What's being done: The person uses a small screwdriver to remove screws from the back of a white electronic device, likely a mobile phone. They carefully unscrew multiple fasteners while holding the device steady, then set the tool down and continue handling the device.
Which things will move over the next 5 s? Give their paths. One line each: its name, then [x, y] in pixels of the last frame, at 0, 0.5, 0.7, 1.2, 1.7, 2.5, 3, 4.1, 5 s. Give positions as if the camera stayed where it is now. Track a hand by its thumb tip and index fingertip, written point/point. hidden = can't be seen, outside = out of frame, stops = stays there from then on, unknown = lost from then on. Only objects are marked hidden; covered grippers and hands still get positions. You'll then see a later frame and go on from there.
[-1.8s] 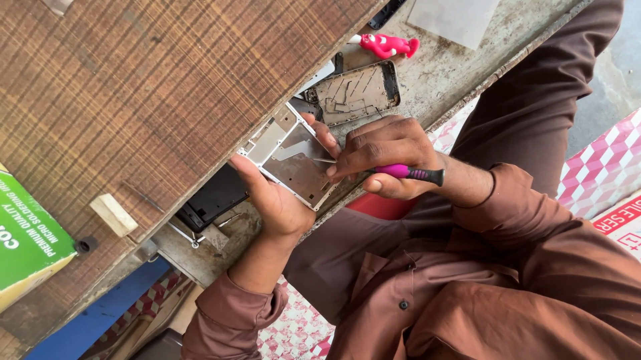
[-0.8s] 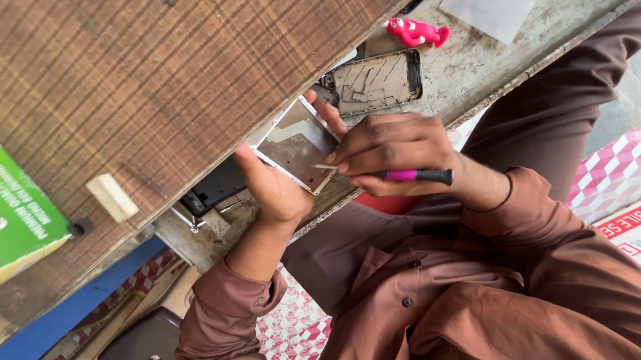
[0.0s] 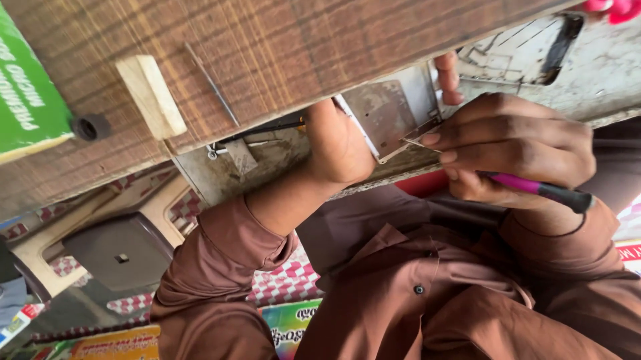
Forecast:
white and silver phone frame: [389, 105] [390, 122] [394, 123] [393, 124] [390, 119] [419, 122] [427, 122] [444, 105] [471, 99]
small magenta and black screwdriver: [503, 179] [484, 186] [490, 184] [509, 184] [519, 180] [520, 181] [539, 180] [559, 180] [593, 179]
left hand: [310, 54]/[422, 69] [313, 69]/[415, 79] [314, 72]/[412, 81] [319, 77]/[415, 86] [329, 79]/[418, 87] [344, 95]/[398, 78] [355, 96]/[392, 74] [378, 85]/[406, 61] [459, 82]/[500, 63]
right hand: [441, 153]/[452, 153] [426, 145]/[440, 146] [431, 151]/[446, 151] [451, 159]/[455, 159] [451, 160]/[460, 159] [452, 143]/[467, 153] [474, 142]/[490, 151] [490, 149]/[501, 150] [510, 148]/[526, 146]

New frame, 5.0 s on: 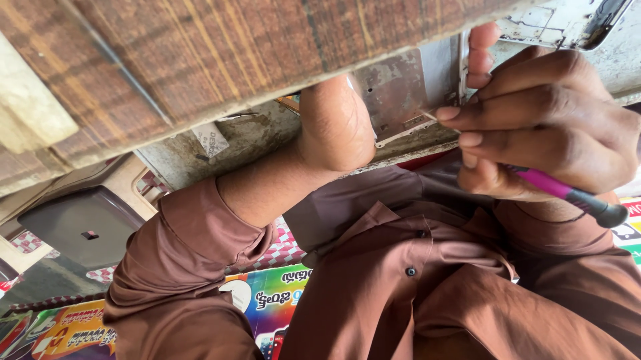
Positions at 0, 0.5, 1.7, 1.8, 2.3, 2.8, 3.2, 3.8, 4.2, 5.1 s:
white and silver phone frame: [406, 75] [418, 69] [455, 44] [451, 34] [450, 35] [453, 40] [452, 43] [457, 47] stops
small magenta and black screwdriver: [531, 176] [546, 166] [572, 165] [570, 161] stops
left hand: [384, 55]/[445, 27] [384, 21]/[466, 24] outside/[511, 12] outside outside [440, 35]/outside [409, 38]/outside [455, 50]/outside [455, 48]/outside [441, 34]/[475, 1]
right hand: [447, 136]/[465, 134] [472, 127]/[492, 127] [482, 133]/[494, 140] [482, 127]/[495, 133] [475, 136]/[492, 137] [481, 136]/[498, 133] [477, 139]/[493, 138] [483, 132]/[495, 132] [482, 139]/[499, 135] [483, 139]/[499, 136]

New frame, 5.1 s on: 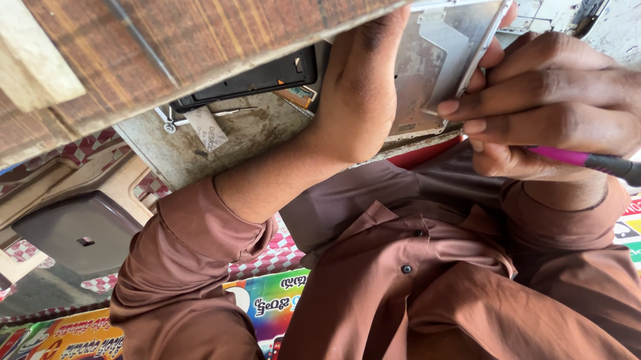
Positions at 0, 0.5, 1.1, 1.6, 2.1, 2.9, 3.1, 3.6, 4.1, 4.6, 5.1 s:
white and silver phone frame: [436, 45] [439, 43] [439, 49] [440, 51] [440, 54] [442, 57] [444, 58] [443, 62] stops
small magenta and black screwdriver: [543, 151] [550, 149] [543, 157] [545, 157] [544, 158] [542, 159] [541, 161] [540, 164] [540, 164] [540, 164] [544, 159]
left hand: [418, 33]/[450, 2] outside/[470, 15] [397, 1]/[470, 15] outside/[472, 20] [395, 6]/[467, 22] [398, 14]/[471, 29] [399, 12]/[469, 25] [398, 13]/[464, 28] [395, 12]/[470, 30] stops
right hand: [463, 134]/[479, 130] [471, 132]/[490, 128] [459, 140]/[476, 136] [465, 147]/[481, 139] [462, 140]/[480, 141] [466, 149]/[481, 140] [462, 154]/[480, 145] [462, 145]/[480, 142] [458, 139]/[482, 145] [461, 150]/[481, 147] [475, 129]/[487, 132]

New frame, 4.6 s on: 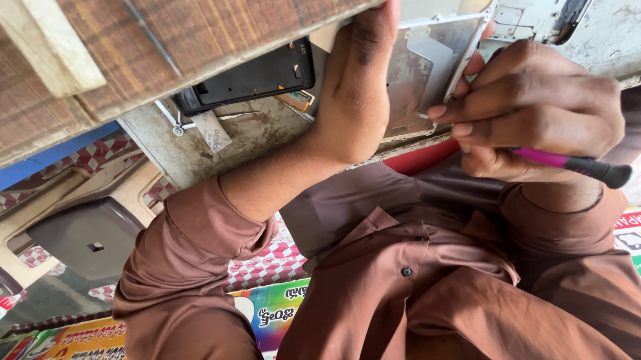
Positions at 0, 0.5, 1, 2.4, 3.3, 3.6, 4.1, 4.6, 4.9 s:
left hand: [374, 5]/[457, 30] [376, 7]/[454, 28] [376, 11]/[456, 32] [385, 19]/[457, 43] [386, 17]/[458, 41] [385, 17]/[458, 38] [388, 18]/[459, 42] [388, 22]/[458, 48] [388, 17]/[459, 34]
right hand: [449, 143]/[469, 139] [462, 122]/[474, 124] [459, 151]/[483, 126] [452, 141]/[476, 132] [457, 134]/[483, 133] [458, 132]/[487, 130] [459, 137]/[485, 134] [456, 138]/[485, 130] [453, 134]/[482, 134]

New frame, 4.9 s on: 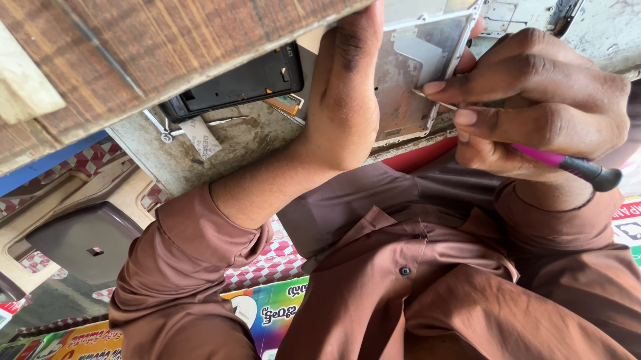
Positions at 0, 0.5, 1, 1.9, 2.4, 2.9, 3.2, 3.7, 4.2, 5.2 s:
small magenta and black screwdriver: [523, 149] [525, 146] [530, 143] [527, 148] [528, 147] [530, 149] [533, 150] [535, 153] [534, 156] [546, 154]
left hand: [363, 8]/[440, 24] [360, 9]/[437, 21] [362, 11]/[442, 22] [363, 10]/[441, 22] [366, 10]/[440, 15] [366, 17]/[429, 12] [364, 6]/[445, 15] [369, 7]/[442, 13] [369, 9]/[445, 14] [368, 22]/outside
right hand: [438, 130]/[467, 130] [446, 122]/[472, 121] [445, 116]/[474, 113] [445, 123]/[473, 117] [446, 123]/[475, 117] [452, 113]/[476, 119] [453, 117]/[477, 119] [449, 115]/[473, 121] [452, 117]/[473, 121] [452, 113]/[481, 118]

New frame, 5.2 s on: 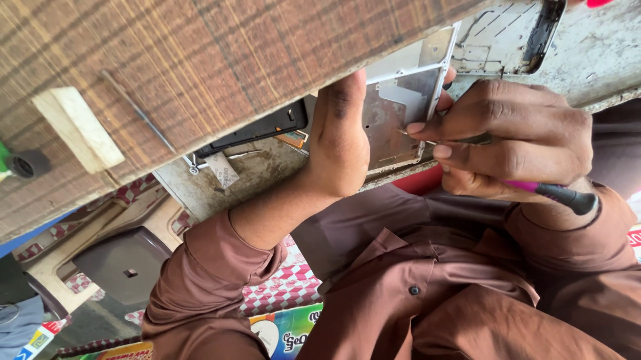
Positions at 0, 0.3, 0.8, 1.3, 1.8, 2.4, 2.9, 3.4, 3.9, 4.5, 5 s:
left hand: [351, 76]/[384, 52] [343, 70]/[383, 52] [360, 95]/[359, 54] [354, 79]/[378, 53] [360, 83]/[373, 47] [366, 90]/[375, 57] [372, 90]/[378, 57] [364, 80]/[382, 52] [373, 89]/[382, 51] [363, 80]/[385, 48] [360, 77]/[385, 46]

